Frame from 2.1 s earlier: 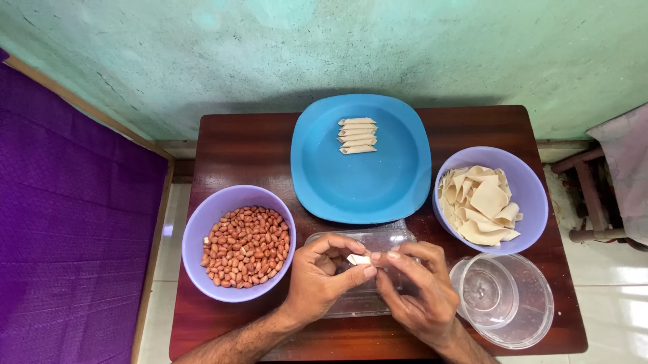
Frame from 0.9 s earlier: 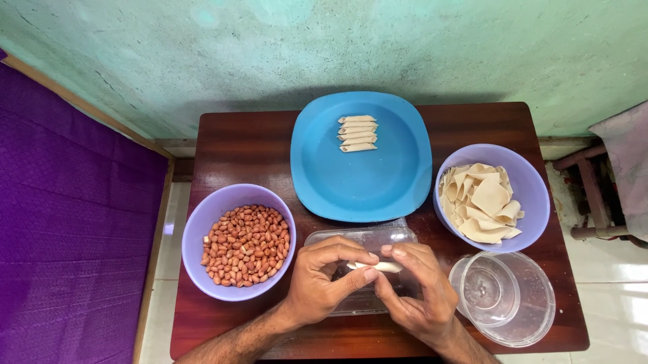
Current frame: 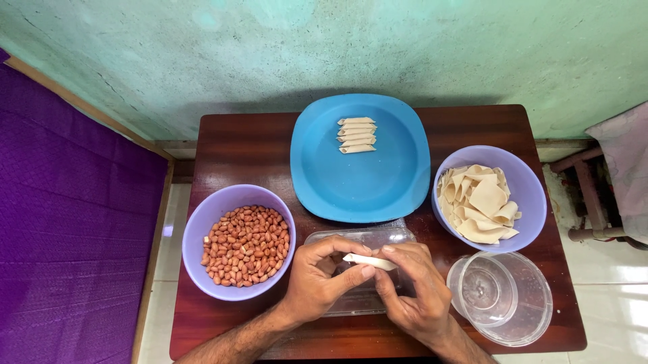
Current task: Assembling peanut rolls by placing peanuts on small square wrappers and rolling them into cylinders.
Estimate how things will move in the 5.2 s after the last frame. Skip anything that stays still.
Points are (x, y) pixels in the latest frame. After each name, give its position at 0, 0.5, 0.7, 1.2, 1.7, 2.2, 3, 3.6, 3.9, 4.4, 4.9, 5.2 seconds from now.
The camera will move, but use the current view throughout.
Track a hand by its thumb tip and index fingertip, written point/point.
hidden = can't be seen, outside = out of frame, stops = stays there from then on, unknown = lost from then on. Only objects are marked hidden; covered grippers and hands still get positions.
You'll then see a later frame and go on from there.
rolled dough wrapper: (370, 262) (364, 255) (362, 253) (362, 249) (361, 245) (361, 245) (363, 243) (365, 237) (374, 244) (382, 257) (393, 257) (380, 213)
left hand: (367, 276)/(366, 256) (367, 276)/(365, 248) (363, 267)/(365, 248) (362, 265)/(363, 252) (358, 255)/(366, 234) (355, 253)/(359, 222) (358, 253)/(361, 232) (360, 247)/(362, 222) (357, 245)/(362, 232) (375, 266)/(376, 245) (366, 268)/(369, 253) (356, 221)/(354, 212)
right hand: (370, 273)/(384, 252) (373, 270)/(381, 256) (368, 270)/(377, 256) (365, 274)/(371, 256) (366, 273)/(379, 250) (363, 275)/(375, 246) (375, 266)/(382, 248) (385, 253)/(390, 242) (392, 258)/(395, 245) (398, 275)/(401, 257) (411, 274)/(410, 255) (407, 228)/(394, 210)

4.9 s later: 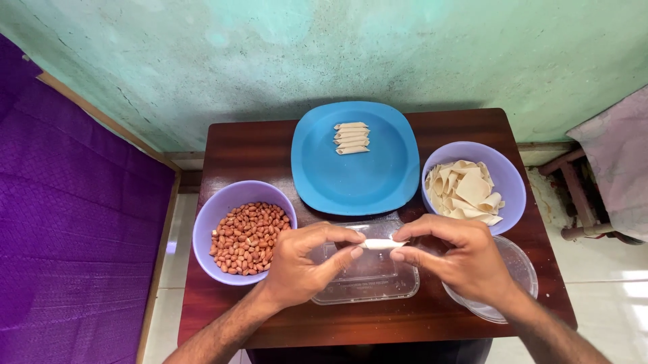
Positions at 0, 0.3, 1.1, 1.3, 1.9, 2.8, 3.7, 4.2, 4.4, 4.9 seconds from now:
rolled dough wrapper: (381, 244) (368, 204) (351, 151) stops
left hand: (356, 255)/(358, 240) (346, 212)/(343, 202) (334, 157)/(336, 152) (335, 159)/(337, 153) (334, 156)/(335, 148) (333, 155)/(335, 147) (330, 136)/(328, 134) (343, 180)/(349, 169) (395, 184)/(378, 196) (489, 169)/(492, 161)
right hand: (398, 259)/(396, 242) (393, 217)/(381, 202) (373, 152)/(370, 149) (371, 155)/(369, 153) (375, 149)/(376, 152) (376, 151)/(377, 154) (391, 139)/(393, 136) (480, 159)/(474, 146) (492, 166)/(483, 151) (471, 171)/(467, 153)

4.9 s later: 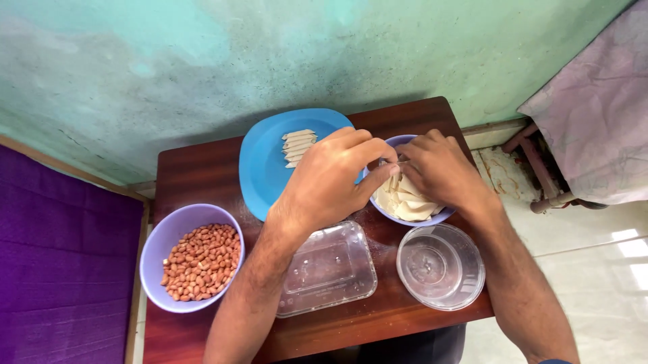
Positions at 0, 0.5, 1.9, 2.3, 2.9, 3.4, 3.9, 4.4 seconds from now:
square dough wrapper: hidden (412, 149) (416, 146) (441, 151) (439, 154) (451, 145) hidden hidden
square dough wrapper: hidden hidden hidden hidden hidden (408, 141) (401, 125) (420, 136)
left hand: (388, 171)/(388, 164) (405, 165)/(406, 128) (404, 141)/(398, 121) (376, 171)/(397, 163) (395, 153)/(399, 153) (395, 138)/(409, 131) (404, 148)/(398, 120) (407, 148)/(422, 132)
right hand: (404, 169)/(399, 152) (427, 144)/(419, 138) (418, 158)/(418, 153) (443, 147)/(450, 151) (446, 145)/(454, 155) (460, 138)/(463, 136) (433, 143)/(429, 138) (421, 150)/(419, 142)

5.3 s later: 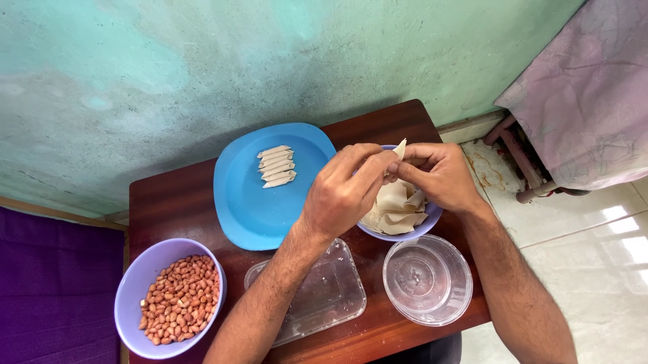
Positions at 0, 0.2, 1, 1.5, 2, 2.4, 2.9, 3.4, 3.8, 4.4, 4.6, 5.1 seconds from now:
square dough wrapper: (398, 153) (389, 162) (394, 157) (395, 159) (385, 166) (386, 165) (388, 164) (387, 162) (385, 162) (378, 165) (378, 166) (355, 219)
left hand: (381, 160)/(394, 158) (383, 162)/(393, 142) (383, 172)/(382, 161) (386, 159)/(384, 154) (370, 148)/(379, 154) (370, 150)/(376, 160) (380, 182)/(378, 161) (381, 177)/(378, 160) (387, 180)/(379, 150) (378, 177)/(372, 146) (384, 179)/(369, 141) (357, 241)/(348, 195)
right hand: (394, 165)/(390, 167) (394, 166)/(391, 164) (399, 150)/(400, 143) (388, 168)/(389, 161) (385, 173)/(386, 169) (386, 172)/(387, 170) (398, 156)/(394, 170) (392, 160)/(393, 157) (390, 163)/(393, 157) (396, 160)/(395, 157) (395, 160)/(396, 156) (376, 225)/(370, 217)

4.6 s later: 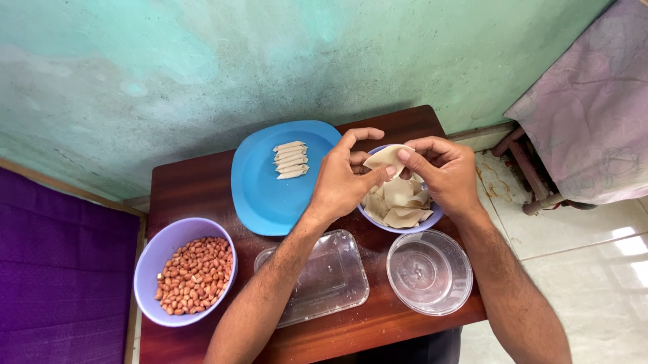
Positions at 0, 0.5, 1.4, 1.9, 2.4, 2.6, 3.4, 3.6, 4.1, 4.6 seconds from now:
square dough wrapper: (386, 160) (361, 209) (296, 343) (292, 325) (281, 301) (286, 294) (280, 290) (280, 291) (267, 292) (267, 292)
left hand: (390, 171)/(378, 135) (363, 227)/(356, 184) (304, 352)/(285, 308) (284, 341)/(267, 296) (266, 310)/(255, 287) (277, 308)/(275, 301) (270, 313)/(265, 307) (274, 315)/(267, 308) (164, 298)/(155, 266) (175, 287)/(186, 271)
right hand: (402, 154)/(403, 151) (381, 214)/(376, 206) (305, 341)/(298, 333) (298, 310)/(302, 307) (290, 295)/(291, 285) (289, 296)/(285, 267) (295, 304)/(284, 287) stops

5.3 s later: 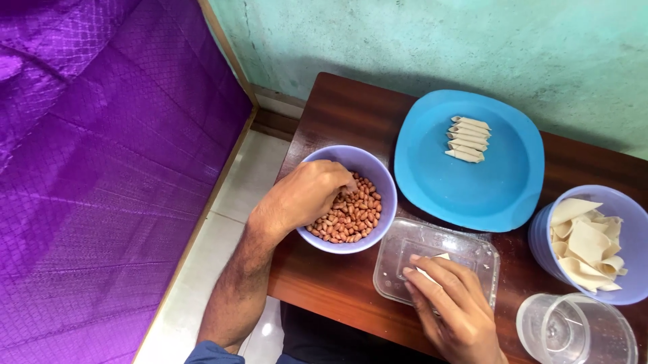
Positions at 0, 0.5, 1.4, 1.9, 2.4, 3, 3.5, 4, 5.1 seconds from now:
left hand: (336, 191)/(348, 189) (343, 177)/(354, 162) (332, 164)/(337, 163) (331, 156)/(332, 154) (323, 152)/(328, 149) (340, 197)/(346, 183) (334, 226)/(337, 186) (345, 231)/(341, 189) (325, 189)/(337, 179)
right hand: (409, 287)/(407, 269) (362, 230)/(361, 206) (358, 191)/(349, 187) (355, 189)/(353, 189) (353, 187)/(350, 189) (363, 207)/(363, 201) (360, 217)/(353, 195) (359, 189)/(358, 193) (367, 236)/(374, 231)

